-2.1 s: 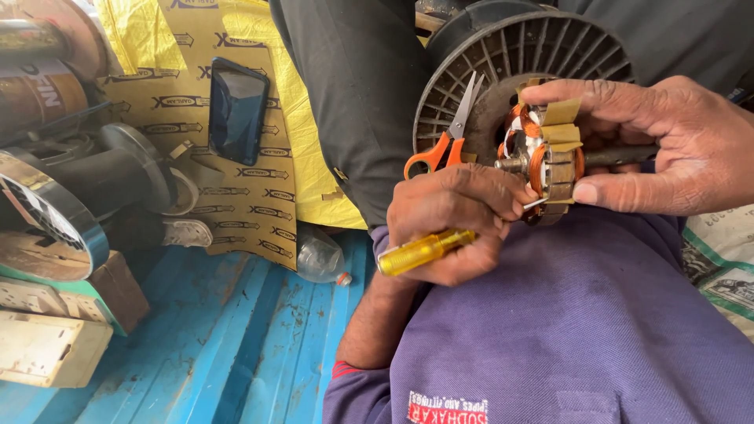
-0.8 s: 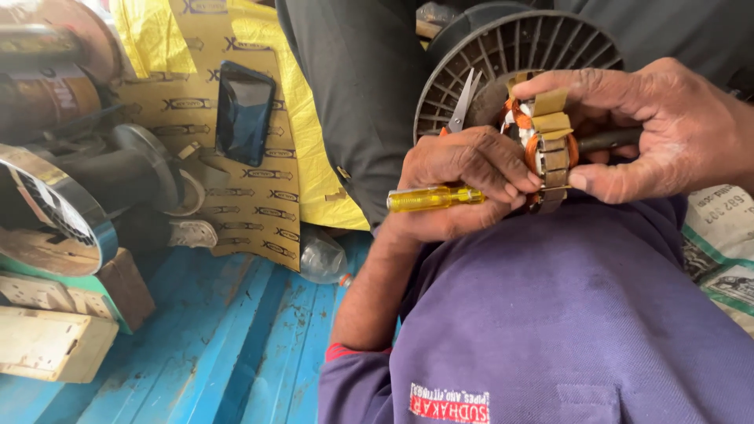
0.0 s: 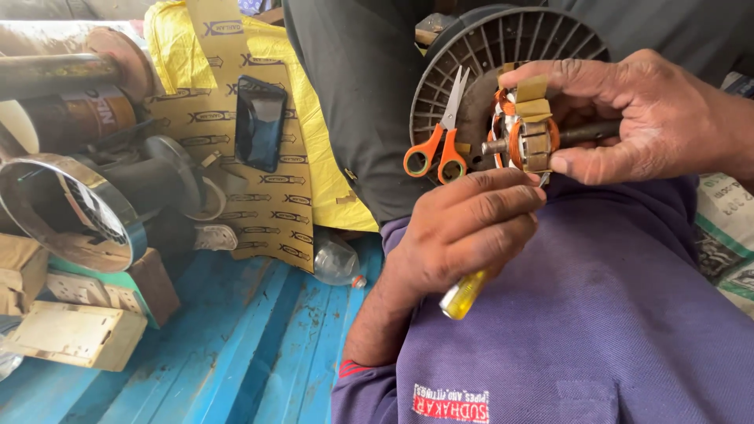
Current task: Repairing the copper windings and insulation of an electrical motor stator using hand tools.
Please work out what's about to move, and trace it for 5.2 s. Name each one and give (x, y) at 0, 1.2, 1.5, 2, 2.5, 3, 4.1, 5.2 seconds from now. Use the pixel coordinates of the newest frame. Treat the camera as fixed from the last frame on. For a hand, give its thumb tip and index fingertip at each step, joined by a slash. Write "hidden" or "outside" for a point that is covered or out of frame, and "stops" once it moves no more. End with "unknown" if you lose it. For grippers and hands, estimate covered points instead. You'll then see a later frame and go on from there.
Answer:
copper-wound motor stator: (527, 135) (534, 149) (525, 151) (508, 153) (512, 150) (530, 149) (544, 157) (574, 152)
yellow tester screwdriver: (474, 283) (439, 216) (429, 186) (452, 192) (463, 190) (425, 212) (484, 189) (484, 189)
orange-handled scissors: (445, 132) (445, 132) (445, 132) (445, 132) (445, 132) (445, 132) (450, 184) (680, 100)
left hand: (532, 222)/(524, 220) (508, 196)/(496, 197) (489, 196)/(473, 192) (506, 202)/(492, 185) (509, 201)/(499, 186) (436, 207)/(424, 198) (471, 228)/(454, 216) (642, 193)/(650, 163)
right hand: (563, 164)/(512, 83) (568, 166)/(521, 86) (556, 171)/(509, 94) (538, 199)/(499, 111) (541, 207)/(498, 114) (595, 107)/(543, 96) (605, 222)/(616, 179) (720, 140)/(671, 75)

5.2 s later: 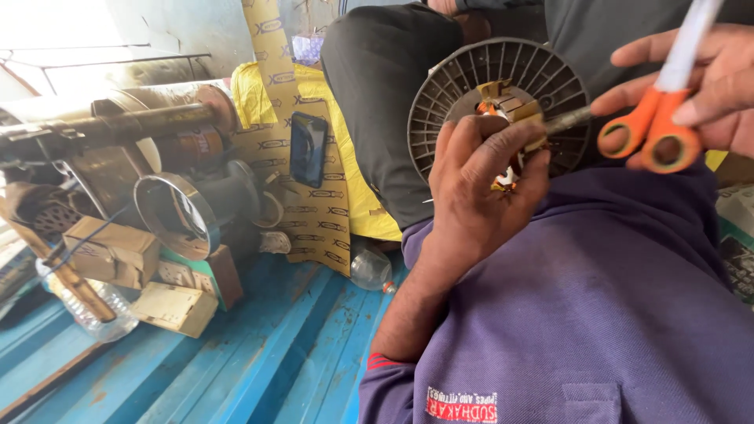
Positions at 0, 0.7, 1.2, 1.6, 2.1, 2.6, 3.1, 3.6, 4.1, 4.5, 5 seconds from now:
copper-wound motor stator: (509, 132) (521, 142) (520, 145) (520, 149) (525, 155) (508, 129) (508, 129) (508, 129) (473, 127) (481, 127) (486, 134)
yellow tester screwdriver: (500, 187) (500, 187) (500, 187) (500, 187) (500, 187) (500, 187) (500, 187) (500, 187) (475, 176) (361, 209) (411, 181)
orange-handled scissors: (666, 94) (597, 142) (579, 138) (577, 139) (587, 132) (607, 90) (579, 179) (432, 114) (433, 132) stops
small tan insulation paper piece: hidden hidden hidden hidden (522, 112) (451, 161) (452, 143) (452, 143) (452, 143) (452, 143) hidden
left hand: (542, 151)/(527, 121) (536, 134)/(533, 121) (527, 146)/(533, 124) (522, 150)/(532, 130) (526, 155)/(525, 138) (421, 172)/(422, 165) (485, 226)/(454, 181) (411, 148)/(394, 120) (430, 183)/(428, 183) (352, 208)/(338, 186) (406, 143)/(388, 132)
right hand: (670, 118)/(619, 68) (634, 155)/(580, 119) (612, 149)/(546, 124) (606, 159)/(534, 127) (598, 148)/(540, 124) (637, 98)/(581, 74) (596, 212)/(583, 197) (540, 164)/(502, 40) (466, 176)/(432, 65) (476, 138)/(442, 66) (484, 127)/(449, 61)

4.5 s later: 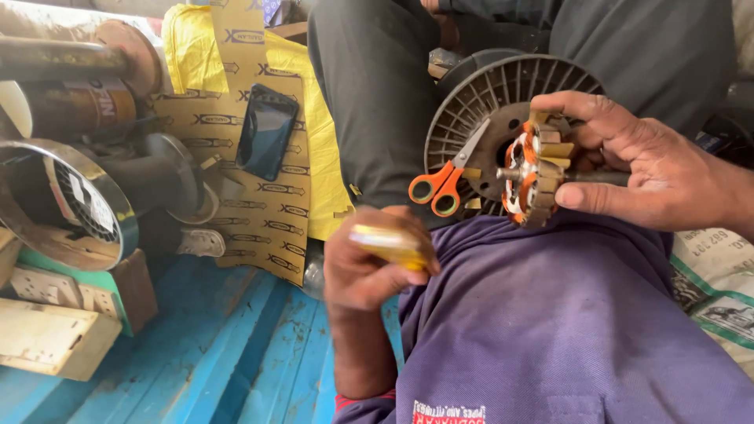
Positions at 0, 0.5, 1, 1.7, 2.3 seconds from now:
yellow tester screwdriver: (391, 245) (442, 207) (439, 191) (416, 179) (470, 169)
left hand: (429, 274)/(416, 244) (490, 194)/(476, 182) (487, 173)/(478, 171) (478, 159)/(473, 156) (541, 163)/(521, 156)
right hand: (561, 198)/(533, 107) (570, 187)/(537, 101) (556, 183)/(511, 133) (561, 178)/(519, 135) (560, 185)/(520, 137)

